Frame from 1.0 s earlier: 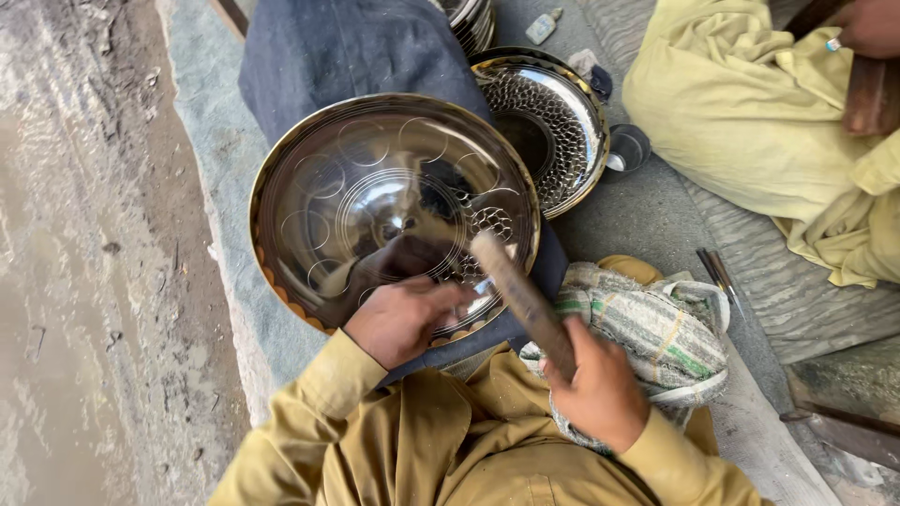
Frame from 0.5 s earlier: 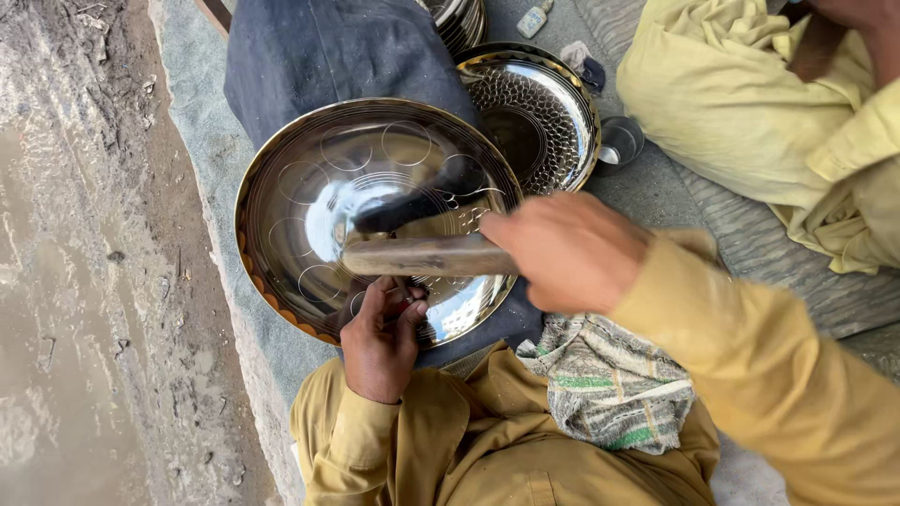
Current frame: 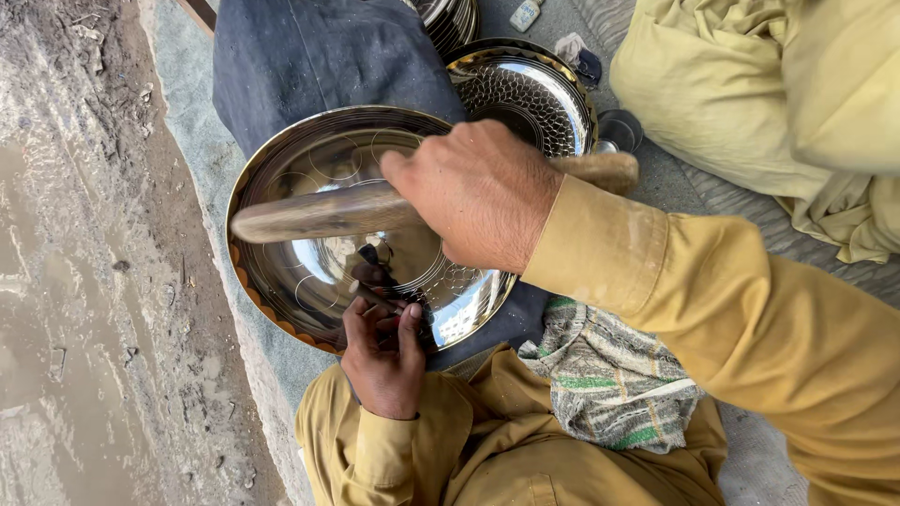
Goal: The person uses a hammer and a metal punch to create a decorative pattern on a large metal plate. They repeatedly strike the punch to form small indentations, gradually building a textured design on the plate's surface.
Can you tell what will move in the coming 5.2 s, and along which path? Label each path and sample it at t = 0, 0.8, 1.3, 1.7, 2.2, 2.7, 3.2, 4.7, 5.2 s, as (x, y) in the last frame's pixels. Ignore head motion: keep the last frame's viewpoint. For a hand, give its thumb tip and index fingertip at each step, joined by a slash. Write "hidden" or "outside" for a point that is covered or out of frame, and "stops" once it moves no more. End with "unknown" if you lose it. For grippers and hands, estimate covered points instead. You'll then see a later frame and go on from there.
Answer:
wooden mallet stick: (429, 200) (538, 284) (526, 326) (492, 245) (442, 213) (422, 211) (486, 216) (473, 202) (569, 301)
small metal punch: (380, 299) (439, 290) (460, 315) (385, 296) (364, 310) (390, 294) (414, 277) (413, 284) (456, 300)
left hand: (413, 308)/(375, 296) (440, 313)/(440, 274) (448, 329)/(467, 295) (418, 316)/(387, 290) (411, 316)/(373, 310) (414, 317)/(369, 306) (436, 306)/(414, 271) (438, 309)/(409, 275) (462, 321)/(466, 276)
right hand: (448, 215)/(418, 180) (578, 318)/(553, 272) (554, 379)/(564, 342) (528, 282)/(522, 238) (433, 244)/(432, 228) (400, 302)/(393, 251) (549, 243)/(522, 205) (547, 210)/(517, 186) (590, 335)/(595, 304)

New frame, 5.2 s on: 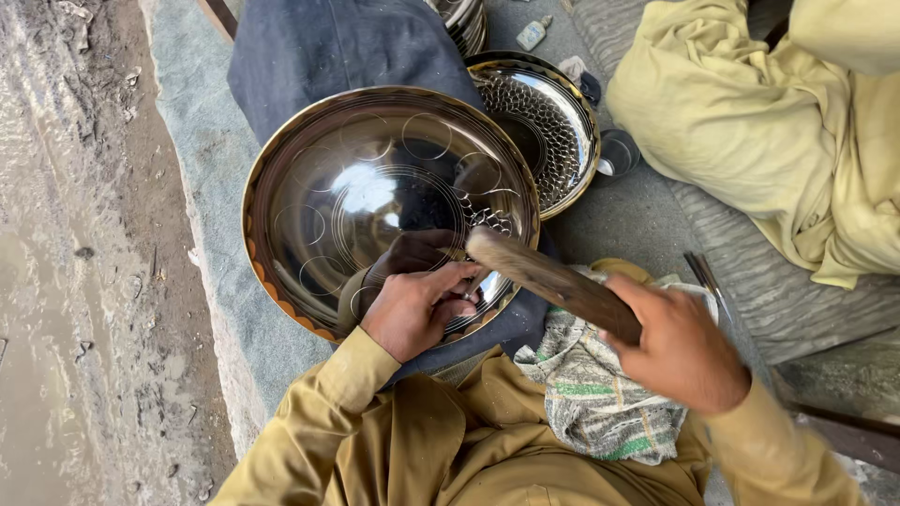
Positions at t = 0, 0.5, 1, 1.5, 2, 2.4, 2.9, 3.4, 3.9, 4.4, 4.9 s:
wooden mallet stick: (579, 295) (573, 358) (586, 344) (631, 338) (577, 326) (529, 220) (566, 234) (582, 343) (620, 343) (585, 311) (547, 230)
small metal punch: (470, 285) (496, 329) (499, 332) (501, 322) (464, 284) (407, 272) (453, 265) (496, 300) (502, 318) (480, 297) (416, 268)
left hand: (474, 307)/(483, 262) (477, 349)/(508, 317) (471, 349)/(510, 325) (475, 343)/(504, 310) (461, 309)/(474, 274) (437, 292)/(402, 268) (460, 292)/(447, 256) (481, 324)/(502, 288) (477, 333)/(512, 307) (467, 317)/(484, 286) (444, 284)/(417, 267)
right hand: (597, 329)/(605, 299) (567, 391)/(590, 369) (571, 381)/(599, 363) (585, 372)/(622, 369) (569, 373)/(587, 354) (569, 259)/(559, 209) (610, 257)/(574, 222) (591, 384)/(606, 360) (591, 372)/(625, 356) (584, 361)/(603, 339) (590, 275)/(583, 225)

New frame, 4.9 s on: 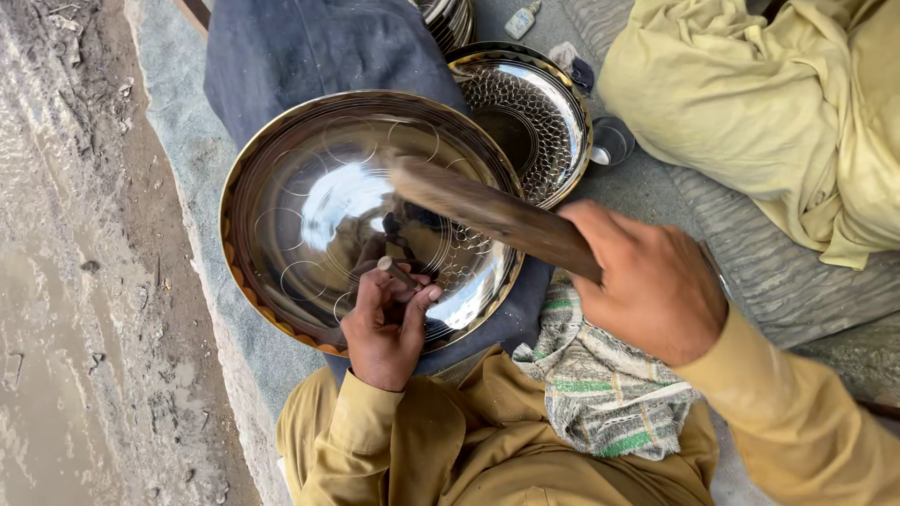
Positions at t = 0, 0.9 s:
wooden mallet stick: (527, 229) (558, 241)
left hand: (430, 290)/(401, 274) (436, 289)/(419, 262)
right hand: (574, 272)/(563, 221) (590, 249)/(556, 222)

